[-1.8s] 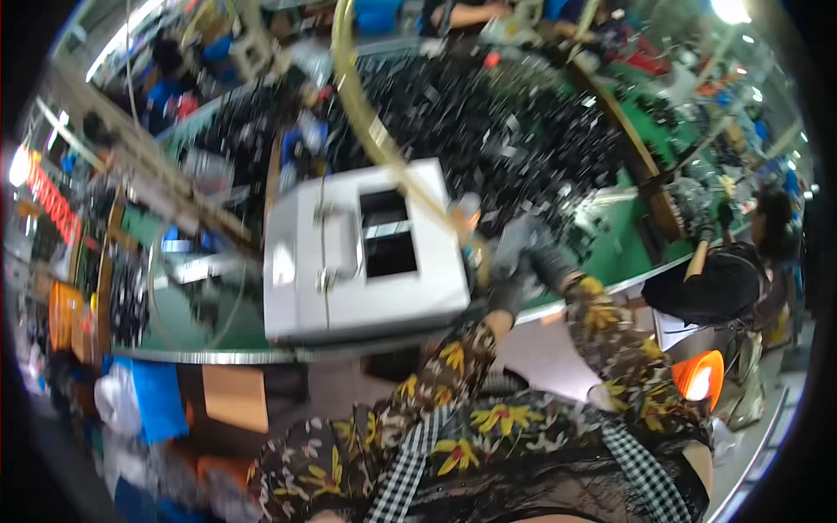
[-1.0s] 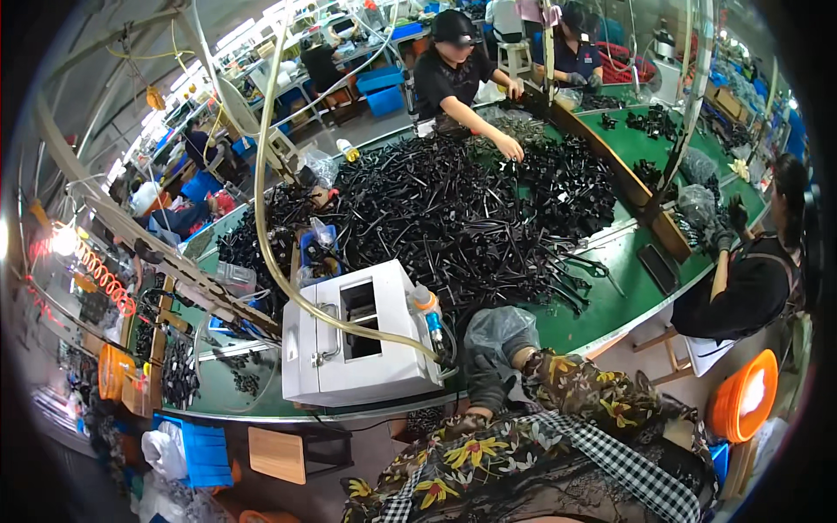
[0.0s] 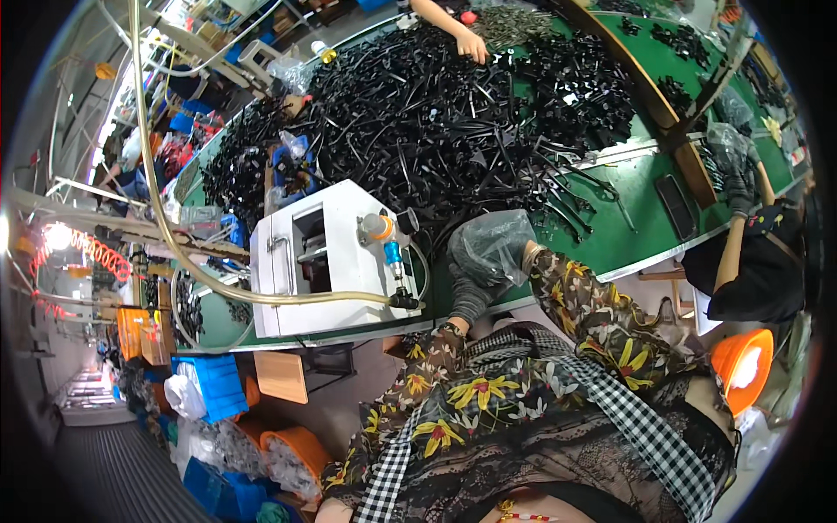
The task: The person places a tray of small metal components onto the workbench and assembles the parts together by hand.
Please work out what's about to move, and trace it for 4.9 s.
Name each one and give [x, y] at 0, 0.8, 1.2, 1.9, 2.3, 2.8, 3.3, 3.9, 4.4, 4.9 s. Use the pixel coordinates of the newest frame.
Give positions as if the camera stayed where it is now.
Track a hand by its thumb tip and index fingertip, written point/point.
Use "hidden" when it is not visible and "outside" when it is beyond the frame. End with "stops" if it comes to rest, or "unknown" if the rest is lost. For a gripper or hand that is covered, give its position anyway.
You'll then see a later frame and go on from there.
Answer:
clear plastic bag of small metal parts: [492, 248] [471, 258] [479, 262] [470, 260] [494, 249] [491, 253] [471, 286] stops
left hand: [497, 270]/[477, 249] [441, 243]/[434, 242] [459, 252]/[450, 238] [510, 262]/[481, 251] [467, 234]/[469, 235] [460, 238]/[473, 234] [462, 285]/[463, 270] [266, 269]/[281, 249] [285, 243]/[302, 236] [269, 257]/[289, 235]
right hand: [485, 228]/[483, 231] [463, 235]/[454, 239] [467, 234]/[457, 240] [489, 225]/[477, 226] [487, 235]/[475, 230] [479, 252]/[472, 245] [475, 298]/[465, 272] [286, 252]/[289, 242] [294, 230]/[295, 224] [298, 242]/[300, 236]

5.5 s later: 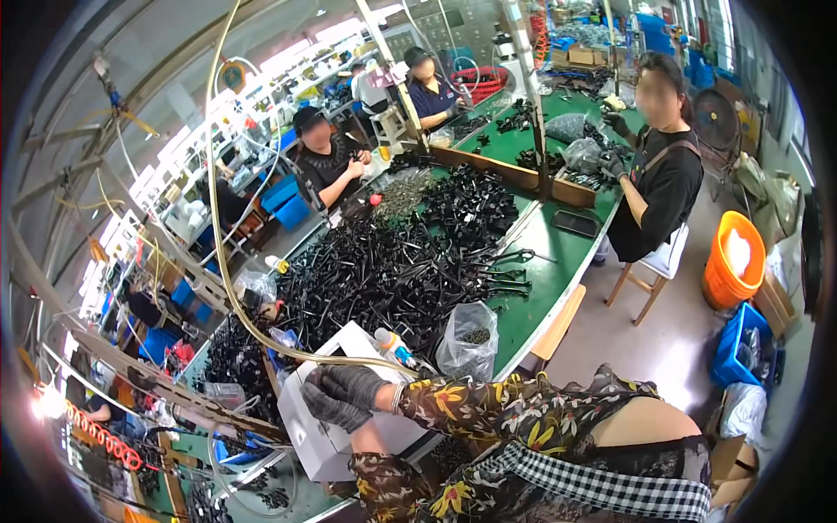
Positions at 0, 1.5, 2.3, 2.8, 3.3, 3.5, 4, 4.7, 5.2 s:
left hand: [301, 392]/[311, 383] [304, 353]/[300, 349] [274, 355]/[299, 346] [265, 461]/[285, 452] outside outside outside outside outside
right hand: [325, 392]/[326, 386] [333, 327]/[322, 332] [292, 373]/[285, 362] [278, 488]/[262, 468] [380, 522]/[382, 521] [395, 509]/[399, 505] [398, 476]/[398, 465] [400, 481]/[399, 470] [400, 487]/[400, 475]

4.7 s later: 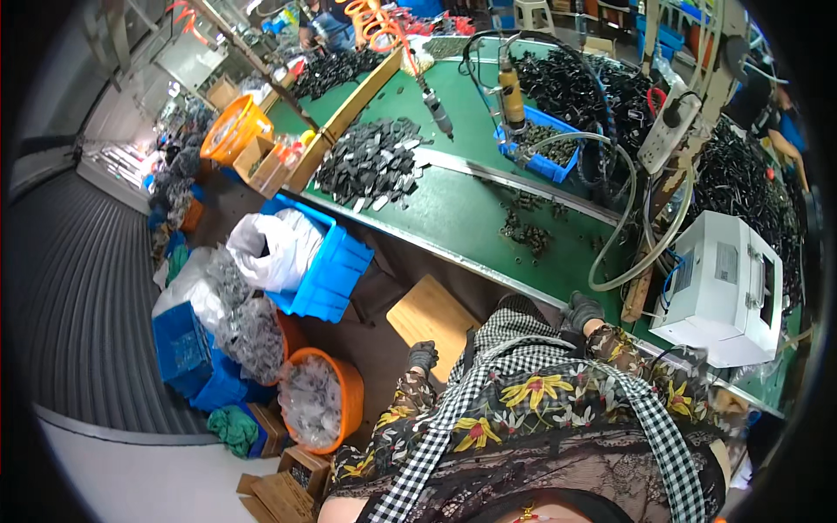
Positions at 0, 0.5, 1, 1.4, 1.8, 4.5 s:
blue plastic tray of small metal springs: [540, 144] [540, 144] [540, 144] [540, 144] [540, 144] [535, 126]
left hand: [437, 339]/[438, 343] [429, 339]/[425, 344] [454, 270]/[451, 265] [462, 266]/[459, 262] [459, 269]/[457, 265] [488, 148]/[487, 146]
right hand: [569, 314]/[579, 307] [564, 317]/[576, 310] [595, 318]/[605, 315] [608, 319]/[619, 318] [603, 324]/[614, 325] [563, 164]/[573, 169]

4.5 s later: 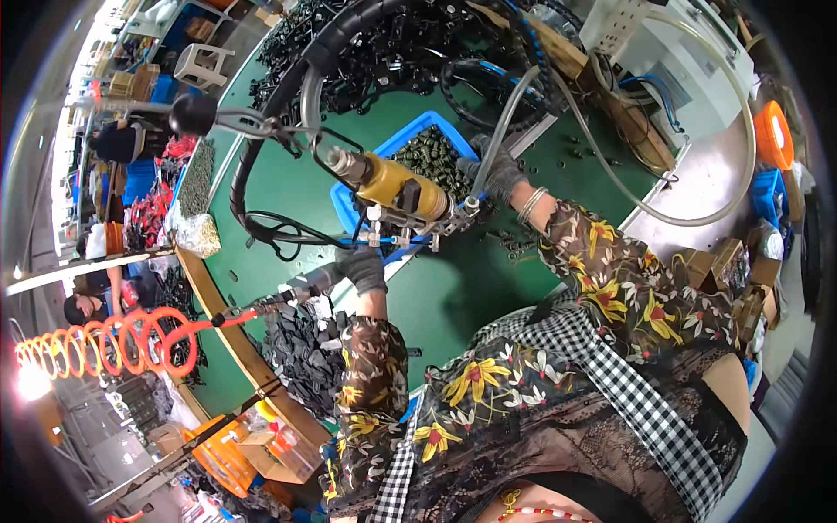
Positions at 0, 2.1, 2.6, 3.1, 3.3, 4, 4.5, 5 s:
blue plastic tray of small metal springs: [412, 177] [421, 299] [527, 270] [613, 250] [603, 254] [606, 258] [599, 262] [601, 264]
left hand: [364, 230]/[361, 229] [383, 352]/[409, 331] [461, 282]/[447, 284] [572, 215]/[560, 205] [552, 177]/[544, 160] [611, 162]/[581, 118] [602, 154]/[581, 129] [580, 166]/[563, 133]
right hand: [458, 162]/[467, 152] [435, 250]/[438, 237] [573, 260]/[577, 258] [637, 281]/[638, 276] [632, 285]/[633, 280] [632, 292]/[632, 289] stops

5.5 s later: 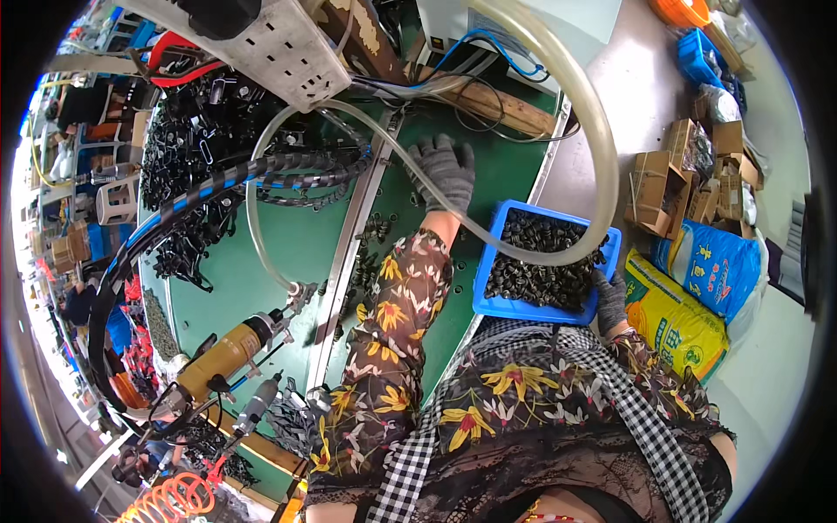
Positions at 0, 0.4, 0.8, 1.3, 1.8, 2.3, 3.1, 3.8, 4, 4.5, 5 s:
blue plastic tray of small metal springs: [545, 264] [543, 263] [542, 264] [548, 230] [535, 206] [535, 203] [490, 185] [472, 174] [468, 166] [464, 174] [464, 174]
bunch of loose small metal springs: hidden hidden hidden [393, 232] [413, 254] [436, 266] [419, 273] [411, 283] [422, 283] [387, 303] [384, 303]
left hand: [468, 151]/[447, 137] [455, 125]/[441, 104] [457, 175]/[432, 146] [451, 201]/[435, 180] [433, 182]/[417, 172] [407, 165]/[399, 151] [423, 230]/[400, 204] [409, 237]/[375, 224] [415, 251]/[387, 236] [457, 239]/[439, 223] [449, 272]/[440, 253]
right hand: [594, 273]/[593, 267] [594, 272]/[595, 265] [597, 271]/[597, 264] [605, 250]/[601, 246] [596, 229]/[595, 228] [593, 218]/[588, 218] [561, 202]/[557, 199] [546, 185]/[539, 189] [533, 181]/[534, 187] [514, 262]/[512, 239] [461, 233]/[465, 214]

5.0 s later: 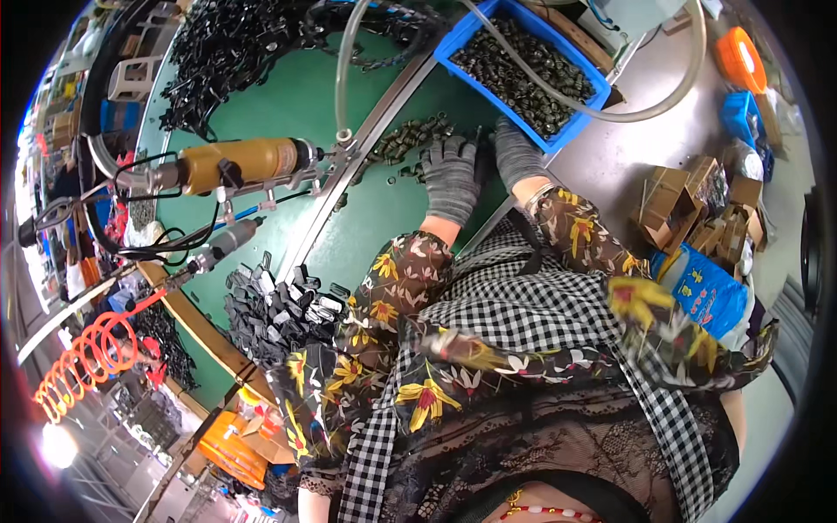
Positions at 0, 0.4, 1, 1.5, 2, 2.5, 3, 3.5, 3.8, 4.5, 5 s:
bunch of loose small metal springs: [418, 140] [438, 151] [449, 117] [449, 117] [449, 117] [443, 149] [445, 152] [429, 158] [449, 156] [429, 139] [429, 139]
left hand: [475, 166]/[473, 143] [429, 115]/[420, 110] [474, 126]/[469, 130] [480, 135]/[482, 136] [491, 151]/[492, 147] [422, 142]/[412, 134] [427, 141]/[423, 131] [423, 125]/[417, 119] [439, 128]/[437, 120] [456, 132]/[455, 133] [468, 142]/[464, 140]
right hand: [495, 136]/[503, 121] [500, 149]/[502, 140] [501, 142]/[502, 130] [494, 148]/[492, 137] [502, 157]/[500, 136] [529, 98]/[528, 89] [468, 146]/[466, 136] [469, 151]/[473, 147] [485, 157]/[483, 148] [474, 145]/[473, 140] [479, 142]/[480, 140]

